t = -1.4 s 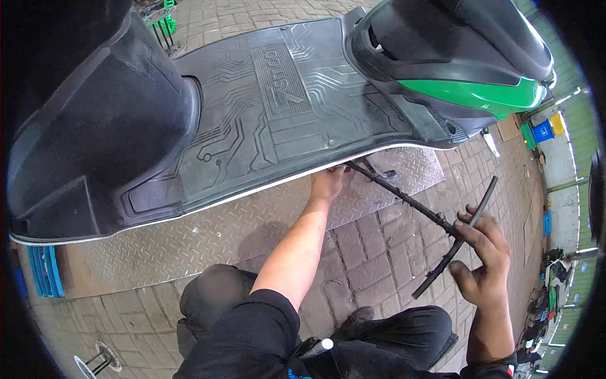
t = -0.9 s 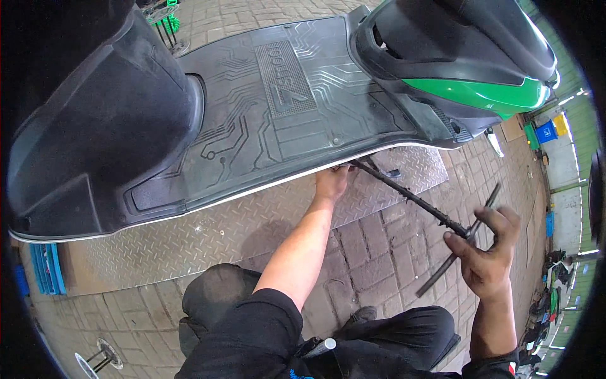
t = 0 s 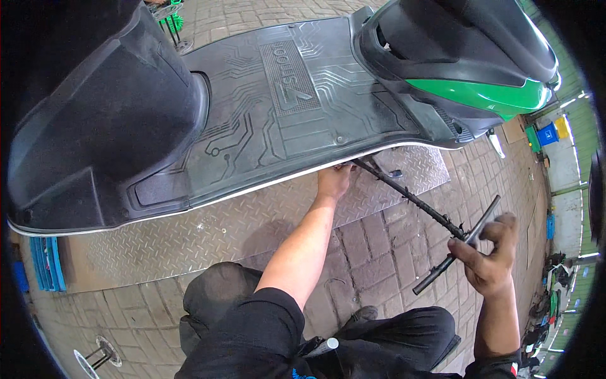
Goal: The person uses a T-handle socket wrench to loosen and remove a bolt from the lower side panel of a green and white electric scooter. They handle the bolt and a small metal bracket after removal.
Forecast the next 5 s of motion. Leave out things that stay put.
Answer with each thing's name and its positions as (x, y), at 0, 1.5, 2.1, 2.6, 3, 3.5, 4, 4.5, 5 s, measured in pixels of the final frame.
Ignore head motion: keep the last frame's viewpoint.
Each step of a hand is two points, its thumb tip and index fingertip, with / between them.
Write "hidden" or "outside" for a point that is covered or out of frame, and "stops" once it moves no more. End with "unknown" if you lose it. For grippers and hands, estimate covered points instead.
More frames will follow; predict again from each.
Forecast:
black T-handle socket wrench: (434, 213) (425, 210) (434, 215) (434, 218) (399, 220) (400, 232) (414, 220) (412, 231) (407, 230)
left hand: (352, 158)/(348, 148) (351, 162)/(346, 150) (352, 164)/(344, 147) (349, 169)/(340, 155) (374, 226)/(377, 200) (412, 230)/(424, 214) (426, 232)/(440, 213) (421, 236)/(435, 217) (423, 231)/(442, 208)
right hand: (461, 253)/(456, 244) (456, 254)/(451, 236) (458, 251)/(458, 249) (440, 266)/(444, 256) (405, 299)/(396, 283) (463, 259)/(443, 231) (444, 267)/(473, 229) (446, 265)/(452, 234) (445, 263)/(454, 231)

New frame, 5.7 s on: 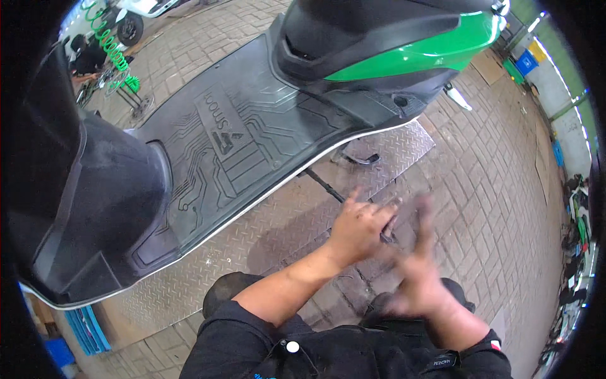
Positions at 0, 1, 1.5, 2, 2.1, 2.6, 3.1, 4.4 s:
black T-handle socket wrench: (365, 219) (369, 234) (364, 255) (285, 297) (283, 293) (276, 285) (283, 291) (281, 290)
small dark metal bracket: hidden hidden (310, 169) (311, 171) (316, 170) (311, 179) (311, 192) (314, 193)
dark metal bolt: hidden (324, 196) (324, 214) hidden hidden hidden hidden hidden
left hand: (388, 222)/(395, 202) (363, 234)/(386, 213) (363, 258)/(389, 236) (294, 287)/(302, 274) (289, 284)/(299, 272) (281, 288)/(289, 271) (288, 295)/(296, 277) (284, 295)/(291, 281)
right hand: (377, 294)/(378, 244) (400, 247)/(398, 209) (407, 244)/(404, 222) (281, 174)/(293, 161) (283, 172)/(295, 161) (285, 182)/(296, 171) (282, 200)/(293, 182) (286, 199)/(285, 187)

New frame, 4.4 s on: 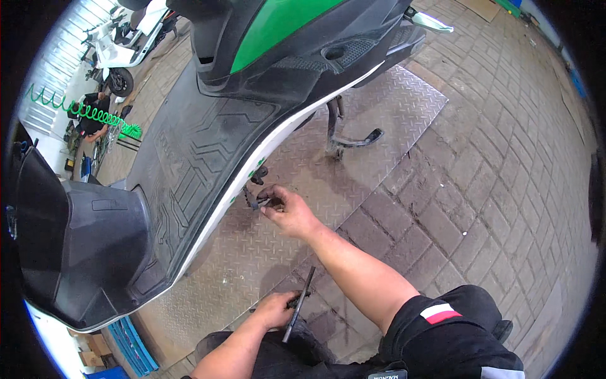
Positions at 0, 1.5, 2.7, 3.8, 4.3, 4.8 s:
black T-handle socket wrench: (289, 303) (294, 310) (296, 317) (294, 302) (303, 316) (355, 280)
small dark metal bracket: (273, 202) (291, 193) (324, 172) (337, 222) (346, 226) (346, 226)
dark metal bolt: hidden (236, 315) (257, 335) hidden (258, 300) (287, 290)
left hand: (291, 308)/(300, 293) (305, 319)/(303, 314) (308, 327)/(304, 325) (304, 307)/(302, 293) (317, 306)/(318, 295) (295, 298)/(293, 289)
right hand: (263, 210)/(262, 198) (287, 204)/(283, 187) (323, 181)/(326, 173) (342, 245)/(327, 227) (324, 305)/(300, 287) (359, 256)/(368, 256)

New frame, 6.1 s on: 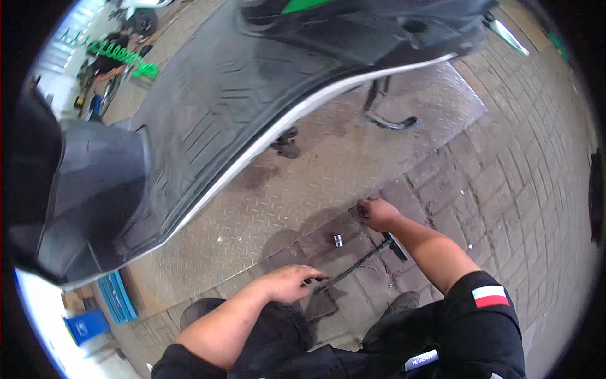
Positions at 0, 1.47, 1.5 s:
dark metal bolt: (308, 280) (311, 296) (312, 302)
left hand: (304, 290)/(328, 275) (321, 301)/(313, 295) (321, 309)/(313, 303)
right hand: (363, 217)/(361, 205) outside/(432, 356) outside/(425, 363)

